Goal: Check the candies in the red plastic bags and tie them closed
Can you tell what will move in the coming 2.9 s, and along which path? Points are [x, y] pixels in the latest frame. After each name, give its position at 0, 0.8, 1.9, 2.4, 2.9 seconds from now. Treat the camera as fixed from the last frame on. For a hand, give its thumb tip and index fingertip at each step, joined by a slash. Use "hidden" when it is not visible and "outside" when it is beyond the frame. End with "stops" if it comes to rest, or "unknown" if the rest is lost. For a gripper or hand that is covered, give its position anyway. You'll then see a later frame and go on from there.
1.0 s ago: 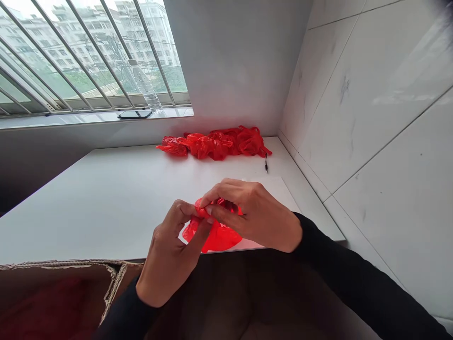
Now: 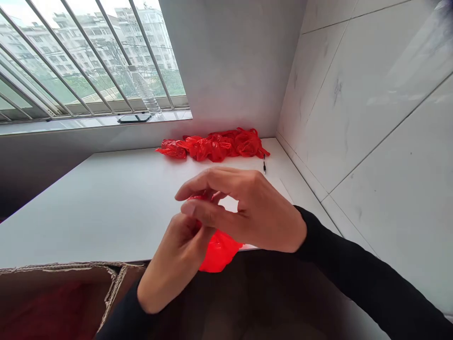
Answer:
red plastic candy bag: [218, 249] [215, 236] [217, 220] [216, 222] [217, 224]
left hand: [225, 214]/[217, 233] [216, 225]/[218, 219] unknown
right hand: [196, 198]/[181, 202] [210, 205]/[196, 198] [241, 197]/[241, 201] [217, 225]/[214, 219] [219, 228]/[215, 225]

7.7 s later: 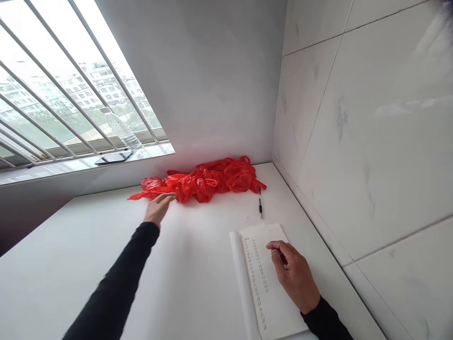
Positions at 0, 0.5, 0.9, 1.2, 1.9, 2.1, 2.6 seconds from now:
red plastic candy bag: [183, 189] [178, 201] [182, 305] outside outside outside outside
left hand: [171, 189]/[171, 189] [158, 199]/[162, 198] [144, 339]/[164, 302] outside/[134, 304] outside outside/[131, 323] outside
right hand: [274, 251]/[267, 251] [272, 253]/[265, 253] [265, 275]/[256, 273] outside/[192, 320] [204, 337]/[202, 335] [229, 310]/[230, 308] outside

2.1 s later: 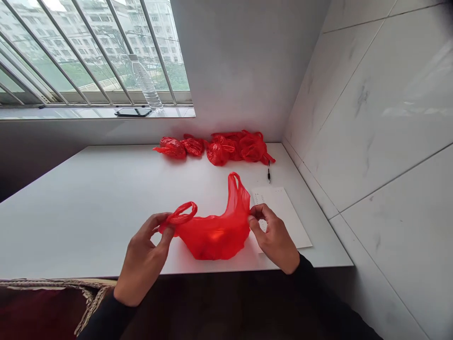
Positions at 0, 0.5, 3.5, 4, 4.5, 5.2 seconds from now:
red plastic candy bag: [214, 235] [200, 237] [207, 252] [205, 252] [203, 250] [207, 246]
left hand: [177, 223]/[176, 219] [167, 223]/[167, 222] [185, 255]/[182, 221] [183, 248]/[184, 222] [183, 243]/[178, 213] [136, 204]/[154, 220]
right hand: [250, 216]/[249, 217] [221, 236]/[212, 229] [221, 271]/[207, 265] [234, 250]/[220, 239] [237, 260]/[216, 247] [265, 194]/[257, 195]

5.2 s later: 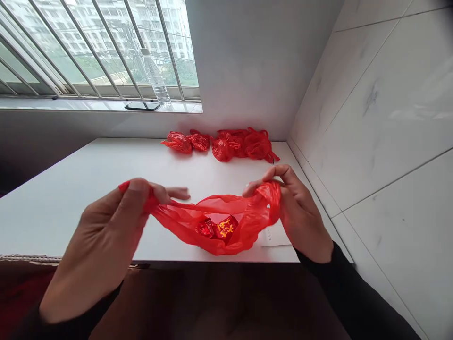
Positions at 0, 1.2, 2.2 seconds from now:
red plastic candy bag: [218, 226] [219, 231] [214, 234]
left hand: [156, 184]/[169, 201] [212, 187]/[204, 214] [186, 219]/[203, 196]
right hand: [272, 183]/[265, 184] [219, 182]/[210, 186] [225, 200]/[225, 205]

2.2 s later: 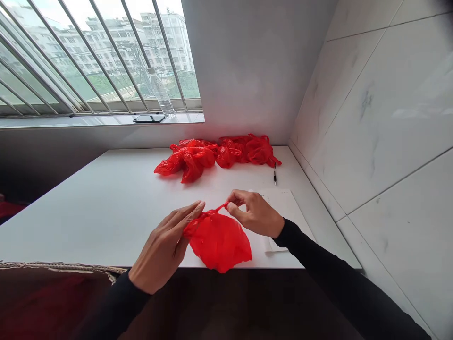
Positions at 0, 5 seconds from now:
left hand: [192, 227]/[207, 204] [201, 183]/[197, 183]
right hand: [228, 207]/[228, 212] [250, 257]/[236, 252]

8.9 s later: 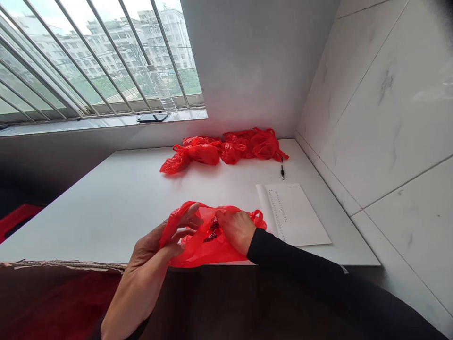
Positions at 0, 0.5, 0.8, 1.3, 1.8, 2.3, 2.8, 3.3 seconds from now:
red plastic candy bag: [211, 236] [211, 243] [215, 246] [226, 251] [223, 240] [217, 238] [223, 235] [232, 245]
left hand: [187, 235]/[191, 212] [187, 226]/[176, 198] [191, 230]/[181, 201] [199, 234]/[192, 213] [167, 223]/[166, 206] [154, 204]/[156, 202] [163, 198]/[158, 198] [230, 212]/[226, 197]
right hand: [227, 222]/[222, 221] [219, 244]/[214, 246] unknown

